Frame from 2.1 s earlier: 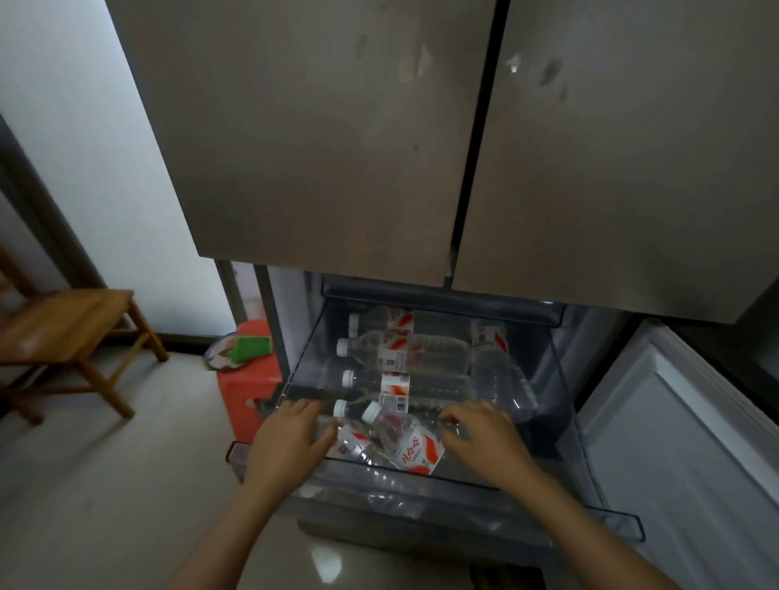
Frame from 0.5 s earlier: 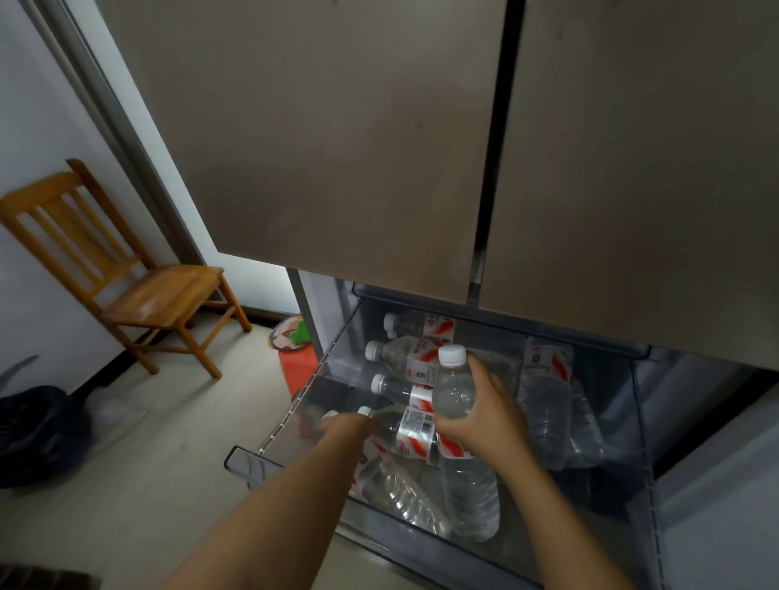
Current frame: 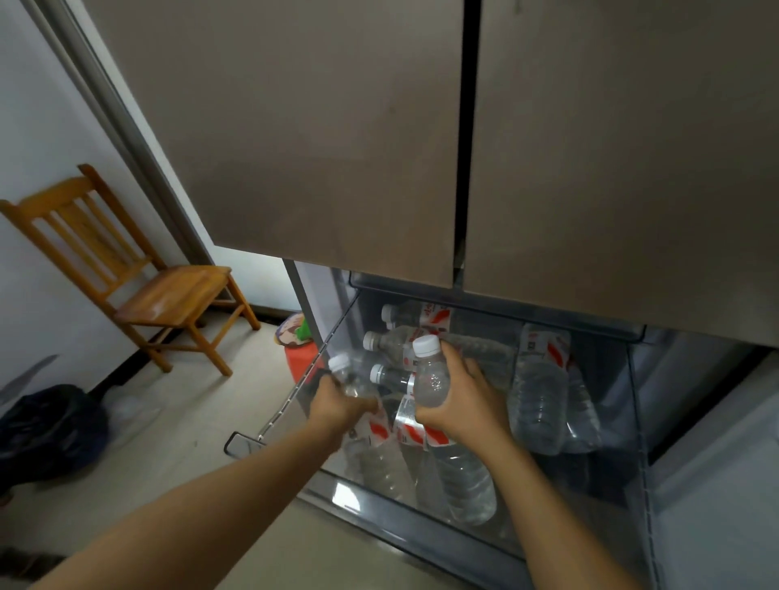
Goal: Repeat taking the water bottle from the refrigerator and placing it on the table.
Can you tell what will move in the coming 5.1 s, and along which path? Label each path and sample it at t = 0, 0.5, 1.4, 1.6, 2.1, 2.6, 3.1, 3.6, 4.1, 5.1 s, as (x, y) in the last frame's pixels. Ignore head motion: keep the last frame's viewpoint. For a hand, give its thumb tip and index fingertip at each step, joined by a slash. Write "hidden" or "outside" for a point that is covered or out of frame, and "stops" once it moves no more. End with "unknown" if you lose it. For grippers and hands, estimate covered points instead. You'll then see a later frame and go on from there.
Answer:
clear water bottle with red and white label: (449, 432) (438, 438) (120, 390) (52, 453) (103, 472) (59, 562) outside hidden hidden hidden
clear water bottle with red and white label: (371, 432) (308, 392) outside outside outside outside hidden hidden hidden hidden
left hand: (378, 404)/(353, 381) (319, 373)/(272, 327) (21, 413)/outside outside outside outside unknown
right hand: (411, 406)/(437, 334) (400, 427)/(419, 343) (116, 369)/(123, 230) (35, 440)/(10, 325) (75, 475)/(46, 392) outside unknown

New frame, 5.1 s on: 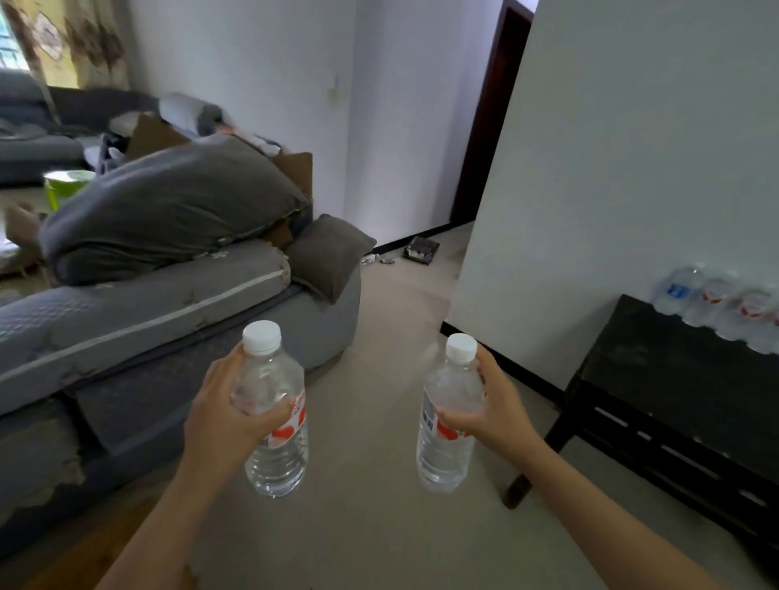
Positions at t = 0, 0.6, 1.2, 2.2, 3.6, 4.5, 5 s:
clear water bottle with red and white label: (450, 415) (482, 319) (489, 265) (541, 265) (675, 289) (704, 291) (708, 299)
clear water bottle with red and white label: (271, 411) (381, 304) (417, 254) (494, 237) (645, 278) (673, 292) (678, 292)
left hand: (292, 407)/(254, 338) (401, 299)/(380, 260) (431, 246)/(414, 226) (501, 232)/(505, 217) (655, 270)/(658, 263) (679, 290)/(687, 273) (686, 289)/(695, 278)
right hand: (435, 410)/(447, 351) (469, 316)/(493, 281) (482, 261)/(497, 237) (540, 265)/(554, 251) (666, 291)/(699, 274) (696, 288)/(727, 281) (703, 296)/(733, 292)

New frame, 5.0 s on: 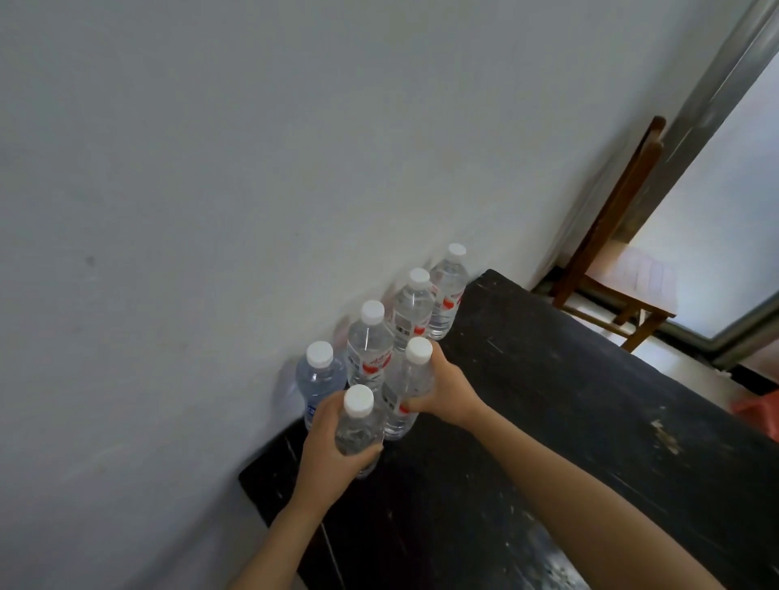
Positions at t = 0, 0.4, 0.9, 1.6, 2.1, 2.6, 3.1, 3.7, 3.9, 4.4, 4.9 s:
left hand: (389, 444)/(359, 390) (383, 448)/(359, 394) (352, 492)/(316, 427) (260, 482)/(251, 434) (171, 557)/(189, 487) outside unknown
right hand: (401, 402)/(410, 337) (403, 411)/(400, 345) (429, 481)/(457, 412) (427, 554)/(453, 461) outside unknown

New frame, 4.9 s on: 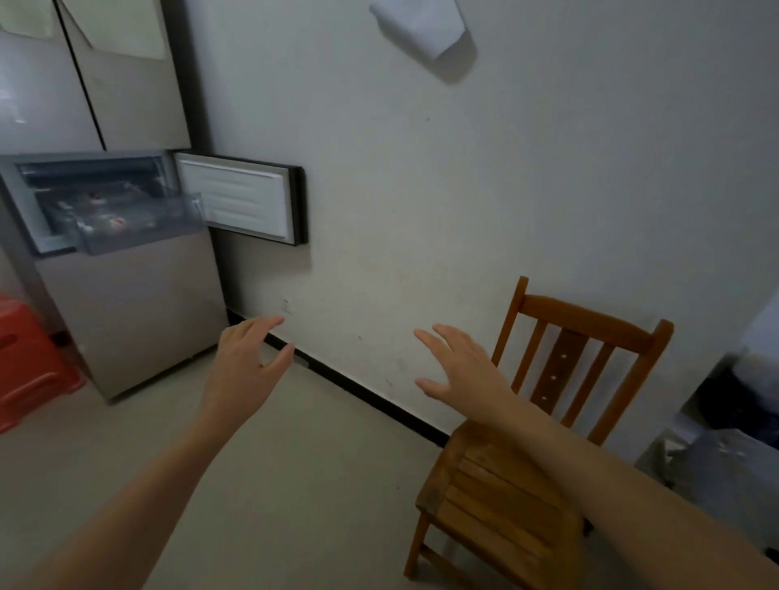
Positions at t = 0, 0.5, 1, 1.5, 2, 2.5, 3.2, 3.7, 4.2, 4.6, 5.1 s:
left hand: (286, 348)/(279, 318) (269, 322)/(262, 297) (234, 241)/(223, 228) (199, 224)/(185, 217) (187, 197)/(175, 186) (164, 211)/(154, 204) (117, 196)/(107, 189) (111, 193)/(103, 187) (90, 203)/(84, 198) (90, 194)/(88, 194) (94, 188)/(93, 196)
right hand: (413, 375)/(414, 323) (384, 323)/(379, 288) (318, 254)/(313, 233) (274, 227)/(268, 211) (253, 201)/(246, 187) (226, 211)/(217, 198) (177, 195)/(171, 184) (155, 187)/(149, 177) (124, 199)/(111, 189) (114, 207)/(103, 197) (114, 208)/(109, 199)

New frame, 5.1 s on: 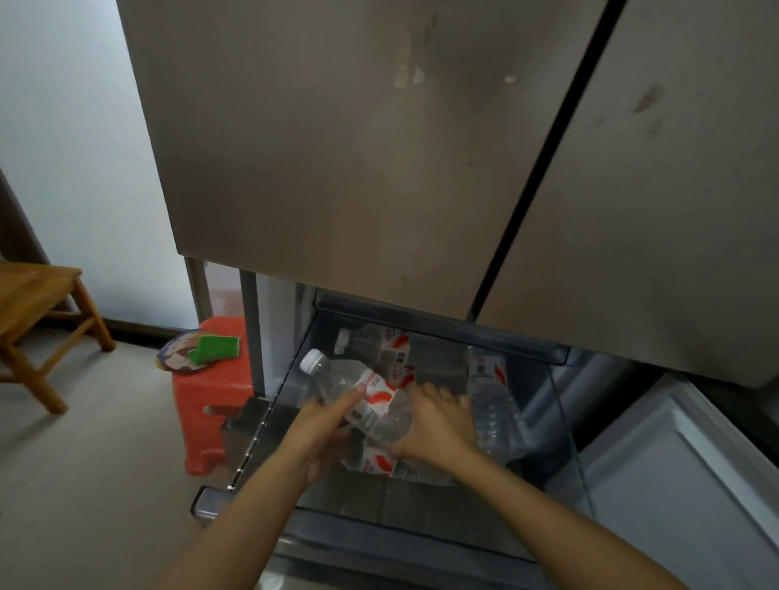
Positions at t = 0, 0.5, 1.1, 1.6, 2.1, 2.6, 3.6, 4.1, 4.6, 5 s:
clear water bottle with red and white label: (369, 399) (358, 412) (352, 417) (366, 414) (374, 404) (264, 393) hidden hidden hidden hidden
clear water bottle with red and white label: (491, 399) (487, 402) (488, 415) (496, 438) (592, 428) (485, 380) hidden hidden hidden hidden
left hand: (368, 393)/(363, 395) (383, 406)/(341, 362) (373, 407)/(340, 360) (379, 409)/(348, 364) (396, 417)/(364, 355) (308, 399)/(230, 334) unknown
right hand: (384, 443)/(405, 391) (461, 386)/(478, 389) (451, 424)/(478, 405) (473, 479)/(513, 394) (535, 470)/(593, 412) (449, 441)/(487, 352) unknown

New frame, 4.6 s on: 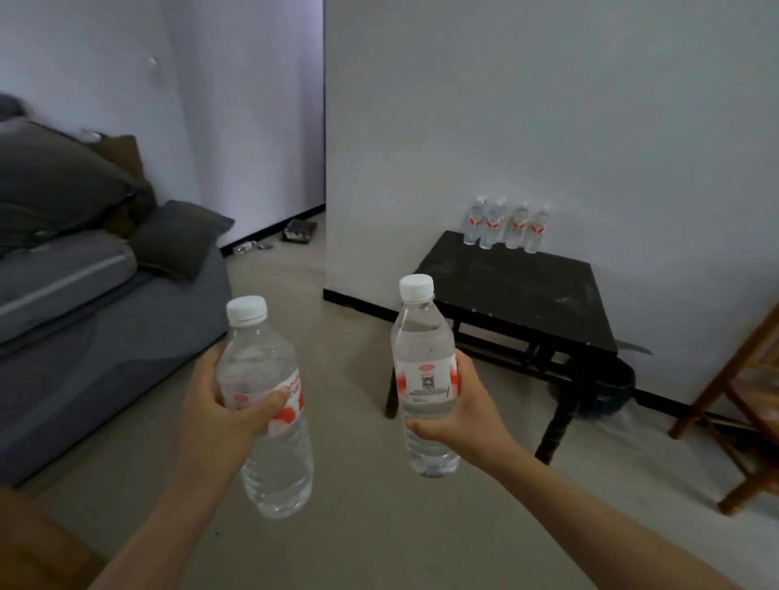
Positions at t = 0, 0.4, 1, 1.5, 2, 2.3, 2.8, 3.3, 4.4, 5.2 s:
clear water bottle with red and white label: (267, 409) (242, 313) (152, 278) (144, 211) (199, 183) (205, 157) (235, 150) (276, 153) (391, 178) (434, 193)
clear water bottle with red and white label: (425, 377) (360, 293) (263, 259) (232, 210) (266, 171) (261, 153) (284, 151) (310, 156) (417, 198) (439, 208)
left hand: (298, 394)/(248, 338) (266, 304)/(220, 270) (164, 270)/(127, 244) (157, 202)/(136, 184) (208, 177)/(192, 161) (213, 150)/(198, 137) (242, 145)/(232, 136) (280, 147)/(280, 143) (396, 177)/(398, 166) (436, 193)/(446, 185)
right hand: (403, 424)/(427, 353) (348, 325)/(357, 277) (258, 282)/(259, 247) (222, 229)/(232, 198) (254, 187)/(268, 165) (252, 169)/(264, 147) (273, 165)/(287, 147) (296, 163)/(316, 156) (405, 205)/(425, 193) (432, 214)/(445, 202)

